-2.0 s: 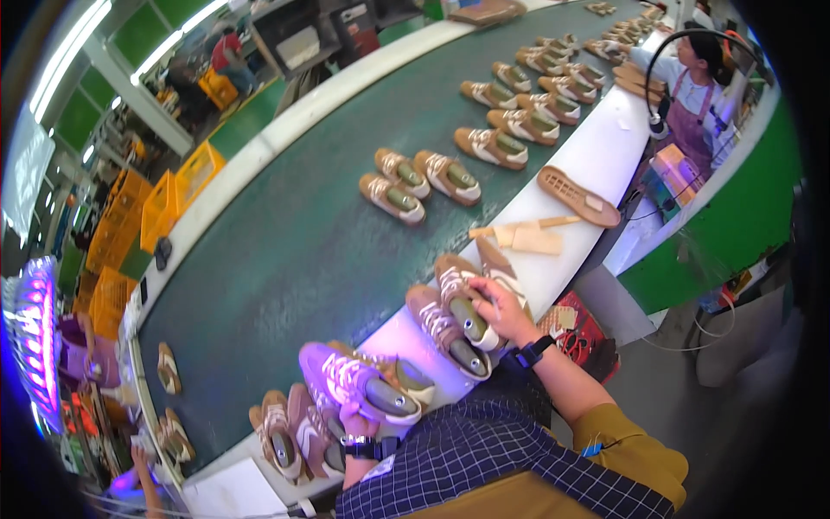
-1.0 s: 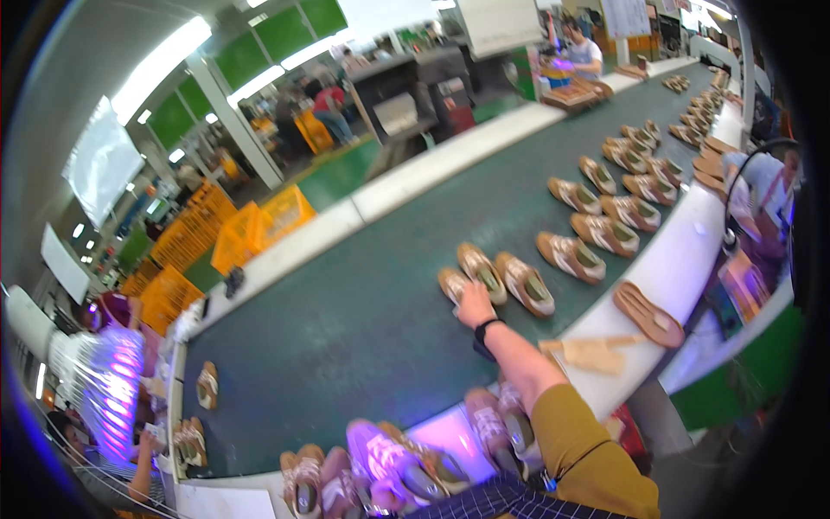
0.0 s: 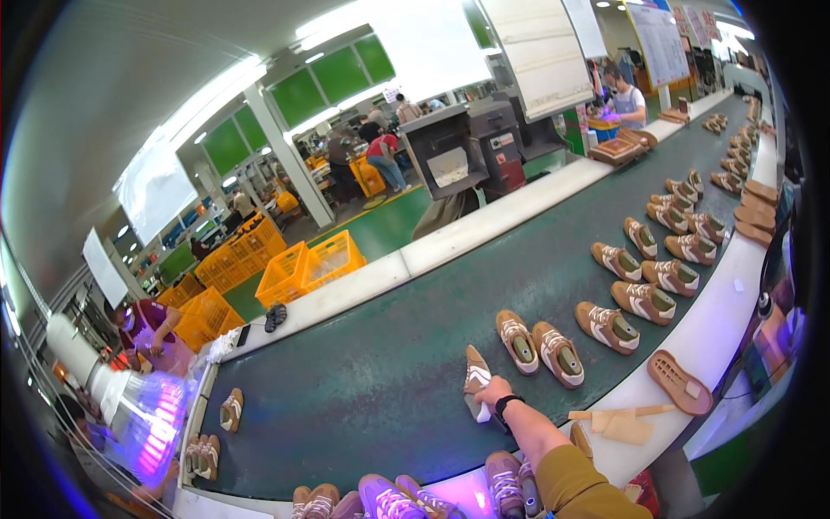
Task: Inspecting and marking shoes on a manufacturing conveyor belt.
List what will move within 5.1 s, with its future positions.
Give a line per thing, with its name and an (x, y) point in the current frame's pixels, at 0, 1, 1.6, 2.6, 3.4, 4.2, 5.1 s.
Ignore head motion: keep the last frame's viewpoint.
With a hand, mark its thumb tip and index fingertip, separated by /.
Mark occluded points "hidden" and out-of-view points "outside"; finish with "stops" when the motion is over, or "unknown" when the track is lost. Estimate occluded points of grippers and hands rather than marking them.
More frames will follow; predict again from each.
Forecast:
brown sneaker with white stripe: (386, 501) outside outside (357, 518) (328, 499) stops
brown sneaker with white stripe: (477, 381) (398, 512) (372, 511) (419, 504) (386, 494) stops
left hand: (362, 404)/(383, 390) outside outside outside/(361, 509) (311, 505)/(323, 491) (318, 503)/(331, 491) (318, 504)/(331, 492)
right hand: (478, 400)/(490, 388) (461, 495)/(410, 512) (434, 501)/outside (463, 498)/(430, 511) (412, 486)/(410, 473) stops

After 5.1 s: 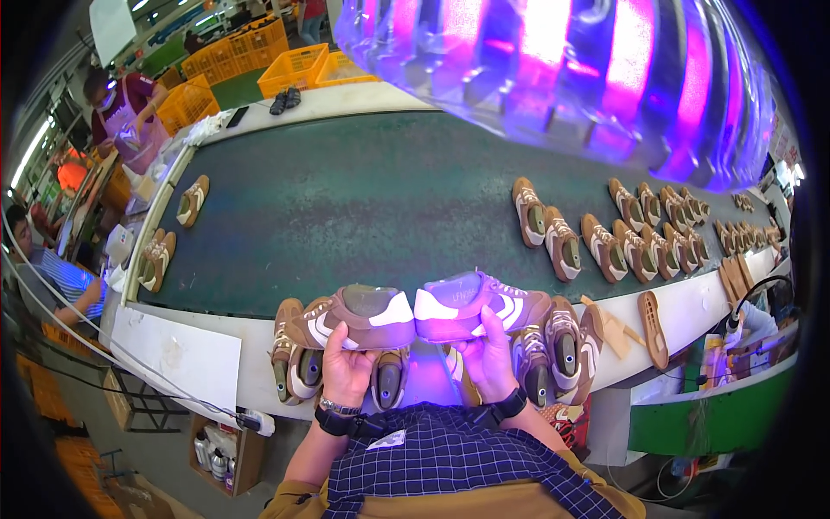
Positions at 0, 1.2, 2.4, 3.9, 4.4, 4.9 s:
brown sneaker with white stripe: (357, 318) (346, 321) (373, 348) (264, 350) (252, 367) (254, 385)
brown sneaker with white stripe: (479, 309) (487, 307) (490, 344) (497, 345) (492, 350) (494, 359)
brown sneaker with white stripe: (388, 379) (388, 379) (388, 379) (388, 379) (388, 379) (392, 356)
left hand: (341, 325)/(351, 309) (342, 329)/(349, 312) (350, 343)/(374, 329) (241, 355)/(269, 342) (242, 380)/(249, 375) (384, 387)/(369, 359)
right hand: (488, 309)/(472, 302) (488, 316)/(482, 299) (511, 328)/(481, 320) (524, 331)/(483, 344) (513, 332)/(477, 332) (516, 348)/(492, 343)

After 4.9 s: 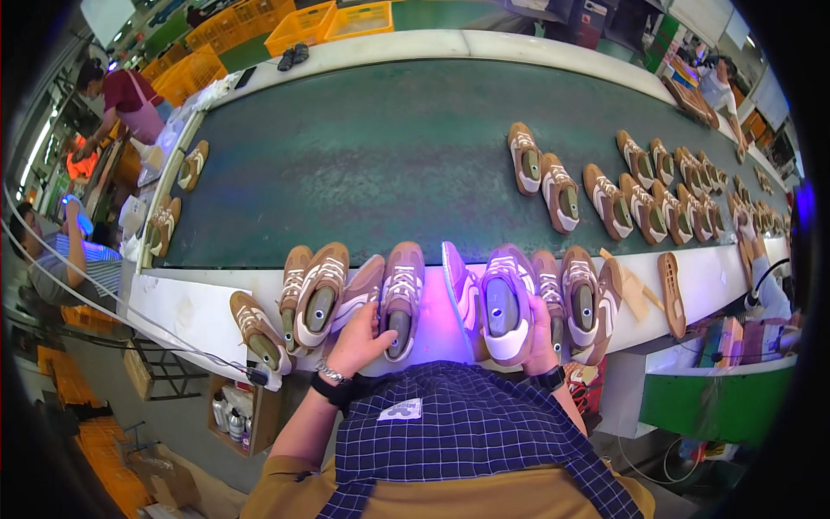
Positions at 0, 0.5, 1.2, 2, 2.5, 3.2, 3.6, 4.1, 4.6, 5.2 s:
brown sneaker with white stripe: (507, 306) (517, 315) (480, 298) (498, 262) (500, 258) (501, 259) (502, 256) (502, 258) (509, 257) (514, 252)
brown sneaker with white stripe: (399, 298) (417, 305) (417, 307) (363, 267) (365, 268) (369, 268) (368, 263) (368, 265) (364, 267) (354, 273)
left hand: (393, 334)/(378, 304) (421, 335)/(395, 313) (374, 318)/(411, 291) (349, 274)/(357, 255) unknown
right hand: (530, 295)/(505, 289) (537, 313)/(515, 309) (510, 292)/(470, 285) (512, 263)/(490, 250) (512, 259)/(491, 249) (510, 262)/(488, 250) (513, 260)/(491, 244) (515, 262)/(493, 246) (515, 264)/(500, 251) (515, 267)/(509, 245)

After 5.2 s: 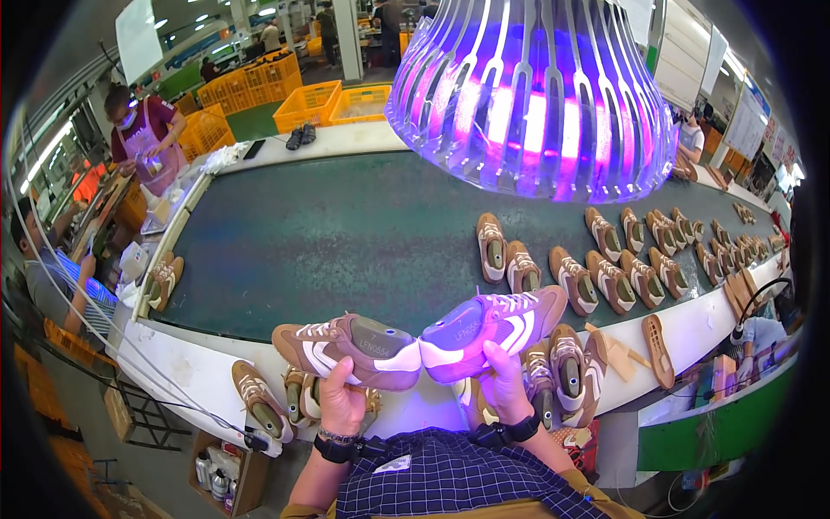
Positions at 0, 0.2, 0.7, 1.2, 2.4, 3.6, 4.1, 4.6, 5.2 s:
brown sneaker with white stripe: (490, 332) (491, 333) (487, 335) (466, 371) (354, 205) stops
brown sneaker with white stripe: (350, 350) (349, 352) (351, 357) (315, 296) (305, 288) stops
brown sneaker with white stripe: (490, 247) (490, 247) (490, 247) (490, 247) (487, 243) (452, 294) (494, 352) (504, 366) (473, 374)
brown sneaker with white stripe: (351, 389) (351, 389) (351, 389) (351, 389) (351, 389) (366, 372) (391, 409) (408, 419) (400, 395)
brown sneaker with white stripe: (313, 396) (313, 396) (313, 396) (313, 396) (295, 327) (303, 362) (343, 388) stops
left hand: (349, 361)/(341, 337) (349, 362)/(341, 339) (349, 364)/(343, 342) (308, 301)/(314, 300) (339, 389)/(333, 362) (382, 396)/(354, 353) (422, 411)/(418, 379) (406, 426)/(401, 414) (379, 400)/(419, 389)
right hand: (490, 344)/(485, 326) (488, 344)/(484, 327) (487, 345)/(479, 327) (486, 372)/(464, 370) (479, 250)/(492, 248) (474, 304)/(449, 296) (520, 374)/(506, 351) (531, 389)/(513, 366) (513, 413)/(486, 365)

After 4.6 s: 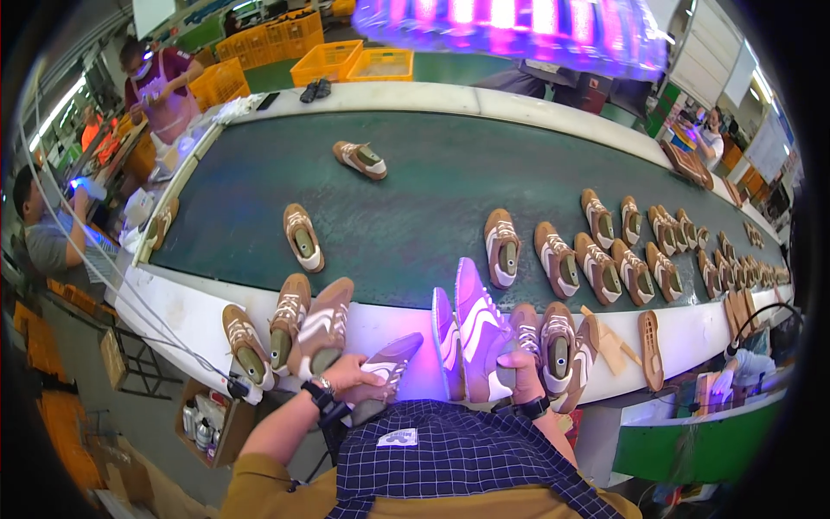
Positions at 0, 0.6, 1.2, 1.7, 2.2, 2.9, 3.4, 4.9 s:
brown sneaker with white stripe: (481, 331) (445, 332) (440, 339) (432, 323) (466, 324) (483, 307) hidden (480, 333)
brown sneaker with white stripe: (384, 372) (375, 345) (365, 343) (375, 330) (376, 320) (361, 306) hidden (345, 260)
left hand: (381, 380)/(379, 368) (354, 347)/(395, 342) (365, 350)/(402, 373) (346, 330)/(376, 318) (353, 326)/(376, 307) (344, 304)/(356, 292) unknown
right hand: (505, 359)/(491, 333) (480, 378)/(462, 326) (480, 382)/(452, 326) (466, 337)/(465, 312) (484, 326)/(462, 305) (503, 306)/(492, 297) unknown

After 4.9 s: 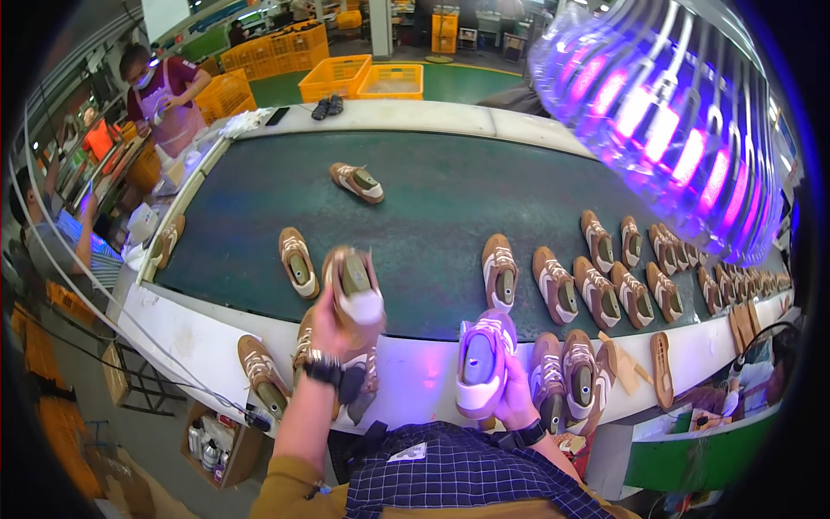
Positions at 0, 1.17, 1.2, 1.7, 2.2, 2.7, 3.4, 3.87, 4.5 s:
brown sneaker with white stripe: (485, 363) (413, 190) stops
brown sneaker with white stripe: (353, 293) (336, 245) stops
brown sneaker with white stripe: (499, 271) (492, 270) (492, 277) (487, 284) (423, 361) (395, 365) (432, 369) (467, 354) hidden
brown sneaker with white stripe: (483, 375) (483, 375) (483, 375) (483, 375) (490, 374) (476, 379) (431, 360) stops
left hand: (326, 283)/(350, 275) (359, 348)/(369, 346) (365, 348)/(375, 347) (382, 358)/(391, 351) (379, 354)/(413, 353) (354, 366)/(388, 359) (368, 372)/(413, 367) (404, 356)/(437, 358) unknown
right hand: (507, 350)/(485, 341) (491, 271)/(503, 268) (491, 276)/(500, 273) (486, 295)/(480, 293) (487, 385)/(501, 356) (465, 398)/(488, 372) (463, 343)/(455, 348) (572, 260)/(577, 257) (584, 251)/(593, 247)

